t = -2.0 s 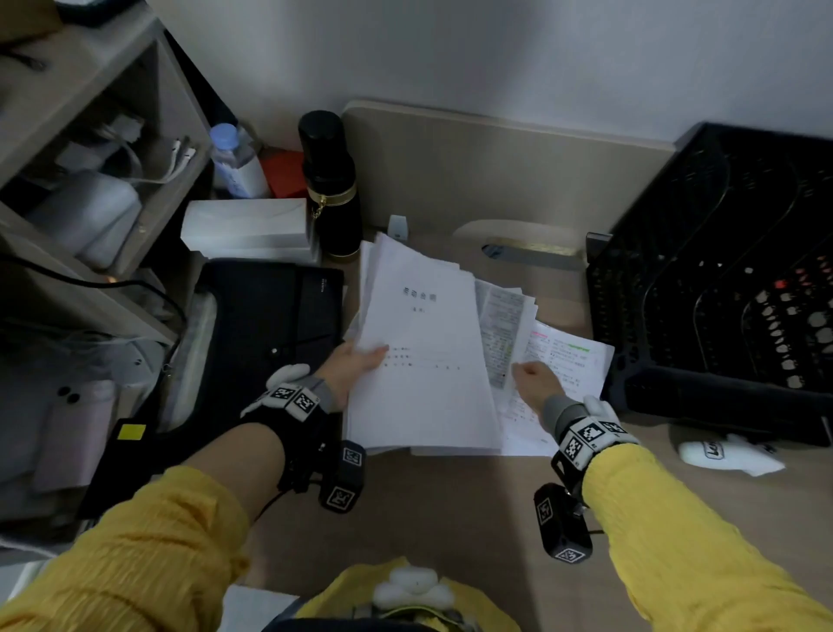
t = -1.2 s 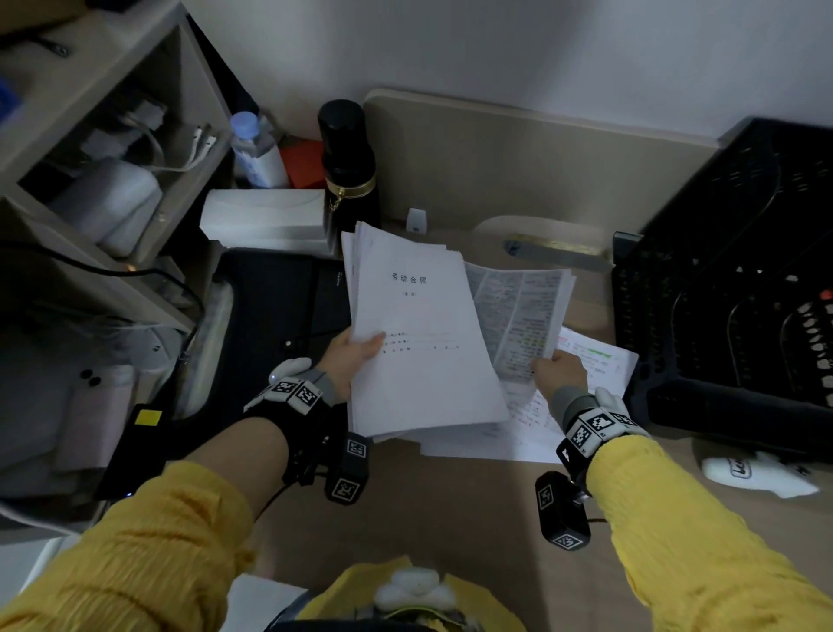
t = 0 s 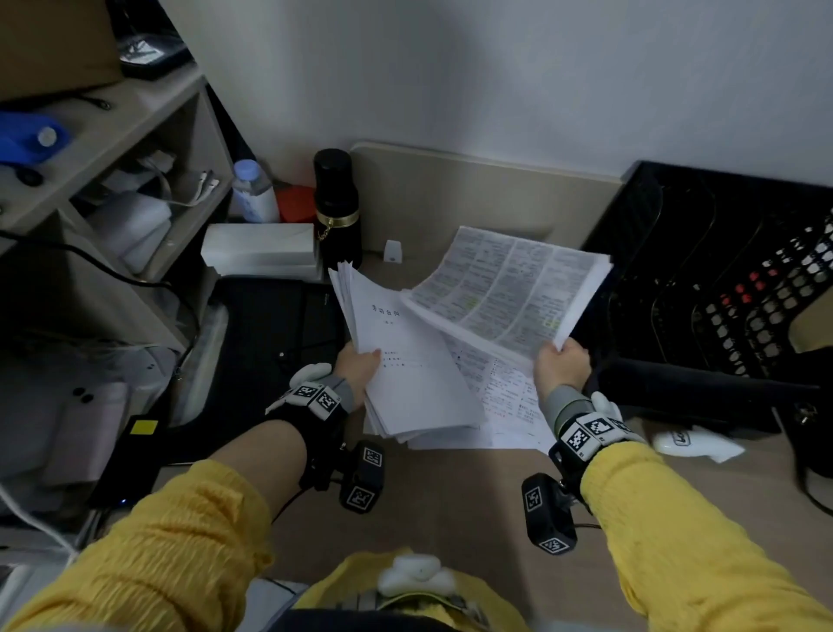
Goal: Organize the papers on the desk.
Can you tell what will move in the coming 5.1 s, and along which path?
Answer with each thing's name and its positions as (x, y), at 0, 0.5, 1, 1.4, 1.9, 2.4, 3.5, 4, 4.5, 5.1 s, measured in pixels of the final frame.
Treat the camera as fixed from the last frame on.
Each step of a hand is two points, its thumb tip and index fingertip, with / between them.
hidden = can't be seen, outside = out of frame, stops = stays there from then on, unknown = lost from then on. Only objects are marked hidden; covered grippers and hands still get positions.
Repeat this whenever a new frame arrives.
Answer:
stack of white papers: (404, 362) (398, 375) (419, 335) (449, 342) (444, 317) (442, 319) (415, 359) (411, 365) stops
densely printed gray sheets: (508, 292) (412, 343) (421, 315) (452, 327) (444, 311) (442, 319) (420, 357) (414, 361) stops
color-highlighted note sheets: (505, 388) (505, 388) (505, 388) (505, 388) (505, 388) (505, 388) (505, 388) (522, 313) (531, 297) (533, 304)
left hand: (379, 352)/(370, 342) (397, 345)/(395, 346) (388, 328)/(388, 323) (410, 344)/(413, 339) (409, 326)/(401, 309) (411, 326)/(404, 311) (396, 352)/(392, 354) (388, 356)/(381, 356) (385, 358)/(379, 354) (384, 360)/(373, 355)
right hand: (551, 346)/(542, 351) (445, 395)/(447, 395) (509, 349)/(531, 352) (497, 333)/(501, 331) (480, 336)/(482, 323) (478, 329)/(480, 320) (497, 358)/(500, 366) (543, 393)/(576, 401) (534, 374)/(542, 360) (478, 411)/(486, 360)

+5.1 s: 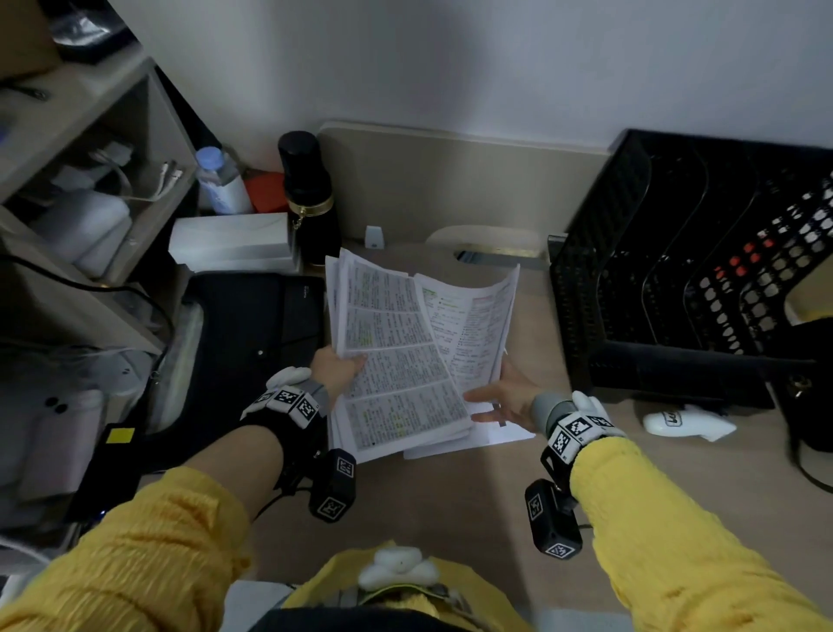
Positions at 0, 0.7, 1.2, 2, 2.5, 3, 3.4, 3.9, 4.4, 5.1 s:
stack of white papers: (391, 360) (382, 362) (376, 357) (368, 347) (373, 346) (399, 387) (406, 402) (419, 328) (434, 297) (418, 303)
densely printed gray sheets: (394, 356) (386, 358) (378, 353) (362, 320) (365, 299) (371, 329) hidden hidden hidden hidden
color-highlighted note sheets: (469, 326) (464, 325) (474, 287) (471, 292) (440, 365) (430, 398) (411, 390) (419, 330) (431, 301) (416, 294)
left hand: (365, 354)/(355, 349) (358, 359)/(353, 355) (353, 352)/(345, 349) (358, 339)/(352, 336) (383, 360)/(384, 351) (385, 362)/(379, 373) (389, 374)/(374, 379) (387, 323)/(386, 322) (395, 316)/(394, 301) (388, 322)/(383, 301)
right hand: (463, 403)/(471, 349) (453, 389)/(468, 378) (506, 321)/(507, 337) (572, 249)/(564, 258) (513, 299)/(506, 297) (480, 363)/(490, 348) (439, 377)/(450, 356) (467, 326)/(471, 310) (479, 299)/(485, 290) (444, 326)/(452, 311)

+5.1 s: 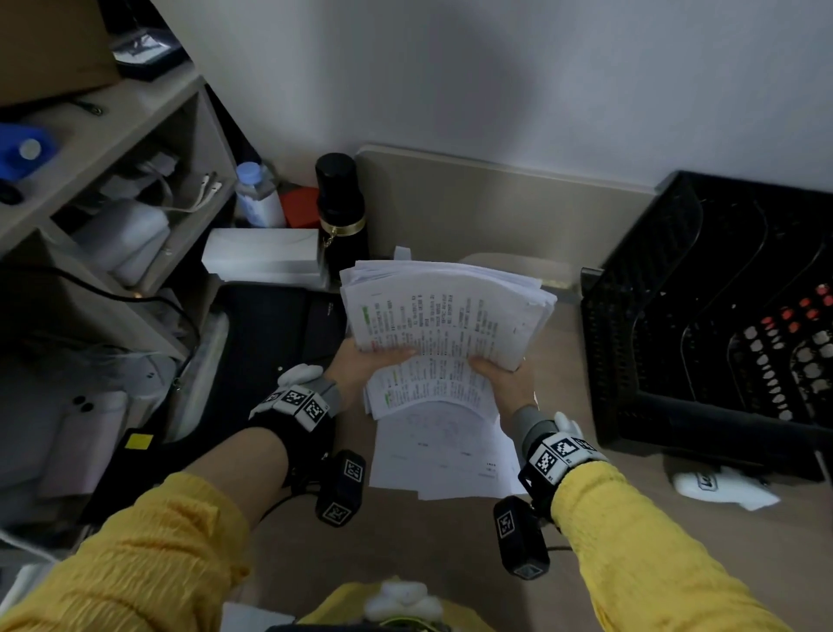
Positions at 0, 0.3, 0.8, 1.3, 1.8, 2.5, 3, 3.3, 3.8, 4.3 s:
stack of white papers: (442, 336) (442, 335) (444, 336) (436, 333) (430, 368) (388, 392) (392, 391) (393, 389) (383, 377) (394, 370)
color-highlighted note sheets: (442, 340) (442, 339) (444, 340) (436, 337) (433, 368) (389, 392) (395, 391) (395, 390) (384, 377) (396, 370)
faintly printed form sheets: (442, 451) (442, 451) (442, 451) (442, 451) (442, 451) (442, 451) (464, 395) (463, 401) (479, 408) (523, 361)
left hand: (410, 353)/(406, 331) (408, 353)/(405, 330) (409, 357)/(407, 334) (408, 344)/(405, 331) (401, 376)/(402, 367) (362, 395)/(359, 387) (364, 394)/(361, 386) (365, 396)/(362, 386) (358, 384)/(351, 375) (371, 381)/(364, 371)
right hand: (467, 362)/(477, 347) (468, 387)/(471, 369) (479, 366)/(491, 345) (473, 371)/(476, 361) (475, 381)/(477, 372) (505, 422)/(514, 423) (491, 418)/(487, 410) (489, 408)/(485, 389) (543, 390)/(533, 377) (598, 341)/(586, 330)

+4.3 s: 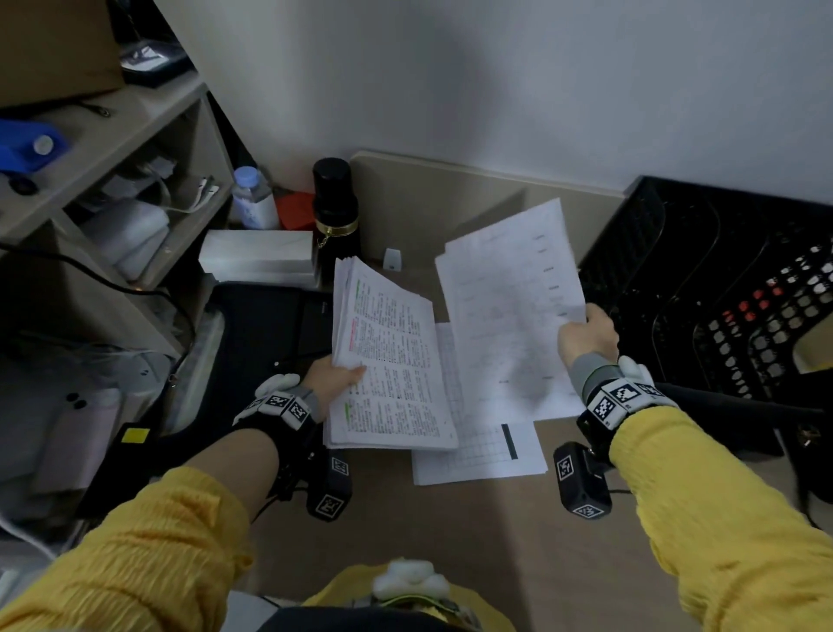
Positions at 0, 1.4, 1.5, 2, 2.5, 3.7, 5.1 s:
stack of white papers: (388, 361) (386, 379) (383, 379) (389, 387) (389, 389) (427, 368) (441, 331)
color-highlighted note sheets: (391, 361) (388, 371) (383, 372) (385, 381) (384, 383) (391, 298) hidden
faintly printed form sheets: (515, 315) (457, 388) (451, 375) (460, 374) (461, 373) (443, 351) (442, 336)
left hand: (367, 372)/(359, 363) (383, 382)/(381, 376) (385, 383)/(383, 378) (385, 384)/(383, 381) (387, 384)/(387, 382) (394, 375)/(394, 373) (403, 342)/(396, 322)
right hand: (577, 327)/(567, 318) (454, 315)/(443, 307) (439, 331)/(439, 301) (499, 386)/(524, 374) (490, 396)/(513, 379) (477, 354)/(504, 348) (499, 352)/(494, 323)

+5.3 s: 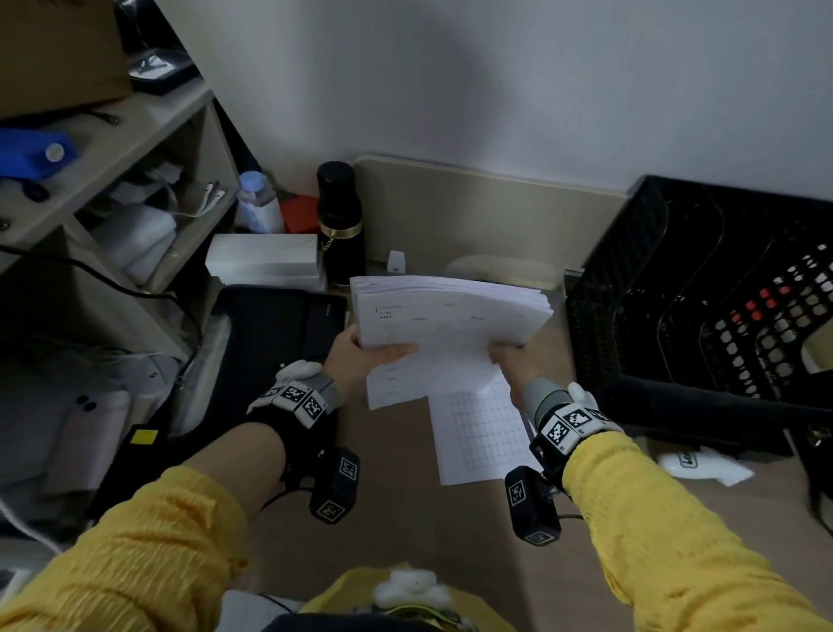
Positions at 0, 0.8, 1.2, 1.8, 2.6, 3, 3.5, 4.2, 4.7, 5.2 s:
stack of white papers: (442, 336) (437, 330) (433, 370) (417, 389) (414, 387) (408, 379) (407, 397) (403, 404) (414, 399) (431, 397)
faintly printed form sheets: (442, 341) (437, 332) (434, 370) (420, 390) (417, 388) (410, 380) (407, 403) (382, 407) (388, 406) (392, 412)
table sheet with dark stripe: (482, 430) (482, 430) (482, 430) (482, 430) (498, 359) (504, 317) (479, 352) (447, 375) (454, 370) (459, 370)
left hand: (408, 347)/(399, 324) (407, 344)/(401, 333) (407, 353)/(404, 353) (393, 383)/(389, 378) (388, 381)/(382, 373) (386, 372)/(378, 360) (394, 383)/(387, 372) (392, 383)/(389, 381) (407, 377)/(401, 375) (411, 389)/(402, 381)
right hand: (495, 354)/(495, 338) (475, 351)/(477, 343) (481, 368)/(472, 351) (521, 375)/(534, 372) (533, 366)/(530, 369) (567, 327)/(547, 324) (528, 303)/(506, 303) (462, 389)/(474, 366) (473, 401)/(475, 382) (500, 396)/(497, 380)

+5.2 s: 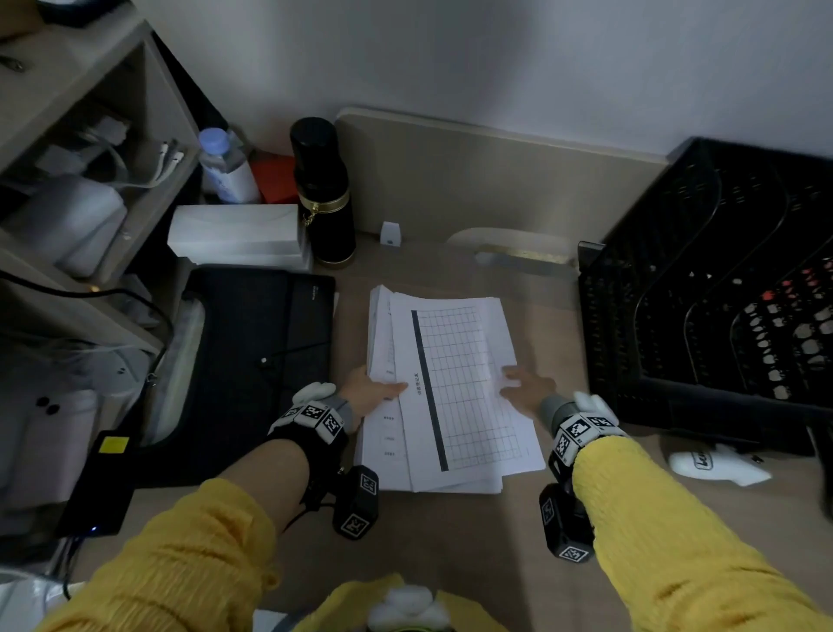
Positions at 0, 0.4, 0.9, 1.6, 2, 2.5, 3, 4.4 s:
stack of white papers: (429, 394) (431, 396) (436, 392) (464, 331) (453, 333) (453, 328) (451, 330) (424, 426)
table sheet with dark stripe: (462, 391) (456, 392) (442, 400) (473, 368) (459, 363) (462, 363) (458, 375) (426, 435)
left hand: (407, 387)/(397, 375) (409, 379)/(401, 371) (407, 375)/(399, 367) (424, 346)/(417, 329) (415, 340)/(406, 317) (422, 309)/(413, 293) (420, 276)/(412, 266) (392, 393)/(380, 398)
right hand: (505, 393)/(501, 372) (504, 393)/(512, 378) (495, 387)/(500, 380) (516, 329)/(531, 314) (489, 358)/(498, 342) (498, 329)/(503, 317) (496, 296)/(507, 290) (485, 406)/(496, 394)

